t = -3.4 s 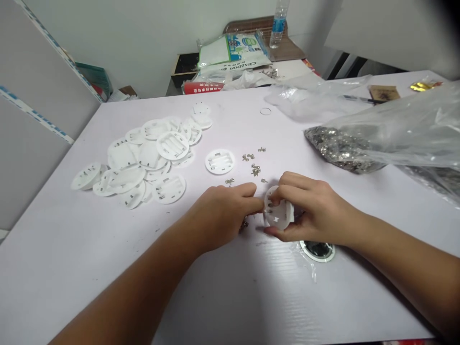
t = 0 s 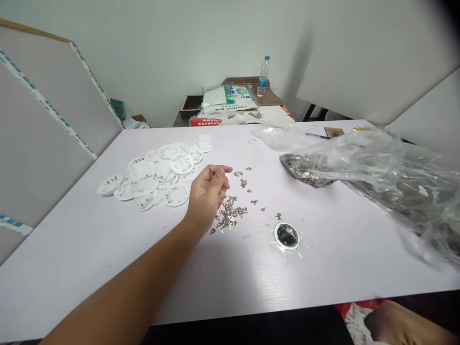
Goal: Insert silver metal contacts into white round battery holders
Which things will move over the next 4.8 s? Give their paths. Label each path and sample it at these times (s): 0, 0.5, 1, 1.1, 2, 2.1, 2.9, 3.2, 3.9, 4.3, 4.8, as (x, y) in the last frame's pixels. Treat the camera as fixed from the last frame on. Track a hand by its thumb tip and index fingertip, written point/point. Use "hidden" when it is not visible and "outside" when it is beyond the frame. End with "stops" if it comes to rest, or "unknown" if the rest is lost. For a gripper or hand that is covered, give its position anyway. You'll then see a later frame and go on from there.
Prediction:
white round battery holder: hidden hidden (220, 176) (221, 176) (255, 169) (263, 168) (252, 175) (248, 186) (247, 188) (246, 190) (243, 191)
small thin screwdriver: hidden hidden hidden hidden (229, 185) (228, 184) (218, 173) (216, 178) (213, 181) (218, 185) (220, 186)
left hand: (224, 172)/(230, 173) (225, 171)/(230, 173) (222, 184)/(220, 173) (223, 185)/(219, 175) (240, 185)/(240, 175) (237, 184)/(239, 181) (235, 170)/(233, 172) (233, 173)/(235, 171) (237, 180)/(234, 179) (236, 183)/(233, 182) (236, 187)/(232, 183)

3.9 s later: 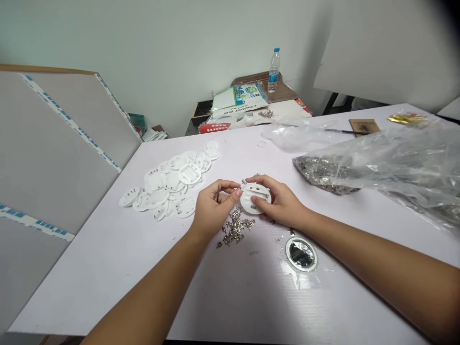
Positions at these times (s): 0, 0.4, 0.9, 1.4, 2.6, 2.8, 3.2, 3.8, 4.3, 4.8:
white round battery holder: (254, 198) (254, 199) (252, 200) (252, 199) (251, 198) (250, 199) (253, 200) (254, 202) (268, 203) (271, 224)
small thin screwdriver: (218, 194) (224, 197) (226, 196) (228, 196) (232, 193) (230, 193) (233, 197) (233, 196) (241, 190) (256, 215)
left hand: (242, 192)/(240, 190) (241, 194)/(239, 193) (242, 197)/(239, 192) (243, 199)/(242, 191) (241, 193)/(237, 184) (242, 194)/(238, 184) (246, 195)/(244, 189) (245, 196)/(244, 188) (235, 190)/(241, 192) (246, 217)/(256, 220)
right hand: (253, 199)/(246, 184) (254, 198)/(250, 194) (254, 201)/(248, 198) (253, 198)/(253, 202) (252, 197)/(252, 201) (251, 199)/(252, 201) (253, 198)/(251, 200) (250, 221)/(242, 193) (259, 224)/(255, 191) (270, 235)/(261, 213)

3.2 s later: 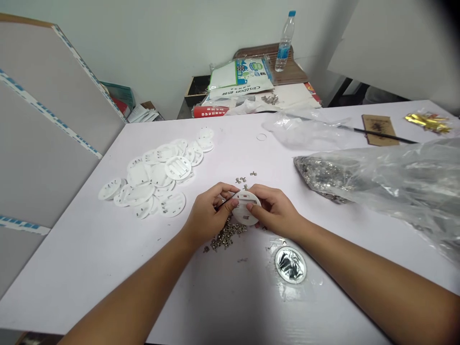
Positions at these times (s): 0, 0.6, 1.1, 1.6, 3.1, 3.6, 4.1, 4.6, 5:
white round battery holder: (246, 207) (247, 211) (263, 216) (264, 234) (265, 235) (266, 235) (265, 236) (268, 229) (263, 221)
small thin screwdriver: (225, 201) (224, 202) (234, 197) (248, 222) hidden hidden hidden (242, 230) (229, 222)
left hand: (238, 200)/(238, 192) (237, 203)/(237, 192) (227, 197)/(233, 198) (237, 225)/(247, 227) (232, 226)/(248, 230) (237, 229)/(250, 235) (235, 231)/(246, 236) (257, 240)/(261, 232) (254, 237)/(249, 228)
right hand: (246, 206)/(244, 206) (240, 232)/(235, 200) (250, 238)/(249, 200) (261, 244)/(254, 221) (260, 244)/(260, 226) (259, 243)/(261, 227) (258, 244)/(263, 226) (276, 220)/(262, 219) (269, 224)/(263, 229)

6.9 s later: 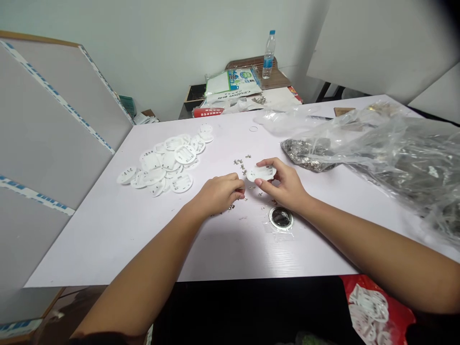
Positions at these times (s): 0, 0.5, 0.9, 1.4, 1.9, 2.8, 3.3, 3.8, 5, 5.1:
white round battery holder: (261, 174) (260, 176) (258, 179) (256, 181) (256, 183) (255, 185) (255, 186) (255, 185) (258, 187) (259, 188)
small silver metal contact: hidden hidden (242, 175) (244, 179) (246, 180) hidden hidden (247, 188) stops
left hand: (242, 193)/(240, 197) (238, 182)/(243, 184) (237, 176)/(242, 176) (243, 180)/(243, 178) (244, 181)/(245, 179) (245, 184)/(244, 187) (244, 186)/(243, 189) (247, 187)/(243, 189) (250, 194)/(242, 188) (249, 194)/(242, 189)
right hand: (255, 181)/(259, 168) (254, 184)/(258, 170) (252, 190)/(255, 171) (251, 194)/(252, 172) (251, 194)/(251, 174) (250, 194)/(251, 176) (249, 199)/(252, 182) (251, 199)/(255, 182) (251, 207)/(256, 185) (251, 207)/(257, 184)

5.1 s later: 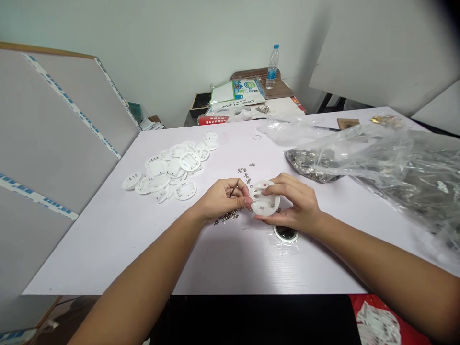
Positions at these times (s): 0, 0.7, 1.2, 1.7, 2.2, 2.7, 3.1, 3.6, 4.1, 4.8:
white round battery holder: (264, 198) (267, 205) (267, 206) (264, 200) (262, 199) (266, 201) (266, 206) (269, 213) (269, 213) (270, 205)
small thin screwdriver: (234, 190) (231, 193) (232, 193) (231, 190) (236, 192) (237, 199) (235, 196) (236, 200) (234, 200) (235, 196)
small silver metal contact: (254, 200) (254, 203) (254, 205) hidden hidden hidden (257, 208) (256, 213) (256, 211) (255, 208)
left hand: (255, 205)/(247, 199) (254, 208)/(242, 208) (254, 208)/(242, 207) (253, 205)/(248, 202) (255, 202)/(249, 202) (258, 209)/(252, 205) (259, 212)/(251, 206) (257, 219)/(245, 220) (258, 218)/(247, 219) (256, 209)/(247, 212)
right hand: (257, 218)/(264, 195) (256, 228)/(267, 202) (256, 229)/(266, 202) (256, 217)/(261, 194) (256, 214)/(258, 196) (258, 218)/(261, 197) (257, 226)/(264, 203) (257, 235)/(267, 211) (256, 234)/(267, 211) (257, 224)/(267, 202)

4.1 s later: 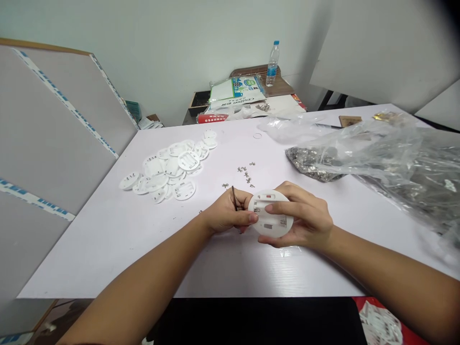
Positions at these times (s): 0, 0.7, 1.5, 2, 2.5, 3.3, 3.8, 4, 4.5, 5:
white round battery holder: (270, 214) (272, 205) (268, 208) (272, 197) (263, 203) stops
small thin screwdriver: (234, 200) (235, 196) (235, 196) (240, 193) (251, 204) (251, 206) (252, 207) (252, 207) (253, 206) hidden
small silver metal contact: (257, 212) (256, 208) (256, 208) (261, 200) hidden hidden hidden hidden hidden hidden
left hand: (260, 219)/(248, 220) (257, 209)/(248, 212) (257, 212)/(244, 212) (259, 198)/(254, 203) (246, 203)/(250, 210) (247, 204)/(252, 211) (246, 204)/(253, 211) (246, 204)/(253, 212) (243, 206)/(245, 213) (244, 211)/(243, 211)
right hand: (257, 236)/(269, 211) (259, 224)/(268, 202) (258, 228)/(265, 205) (263, 216)/(265, 191) (263, 217)/(255, 196) (263, 217)/(257, 201) (264, 217)/(260, 203) stops

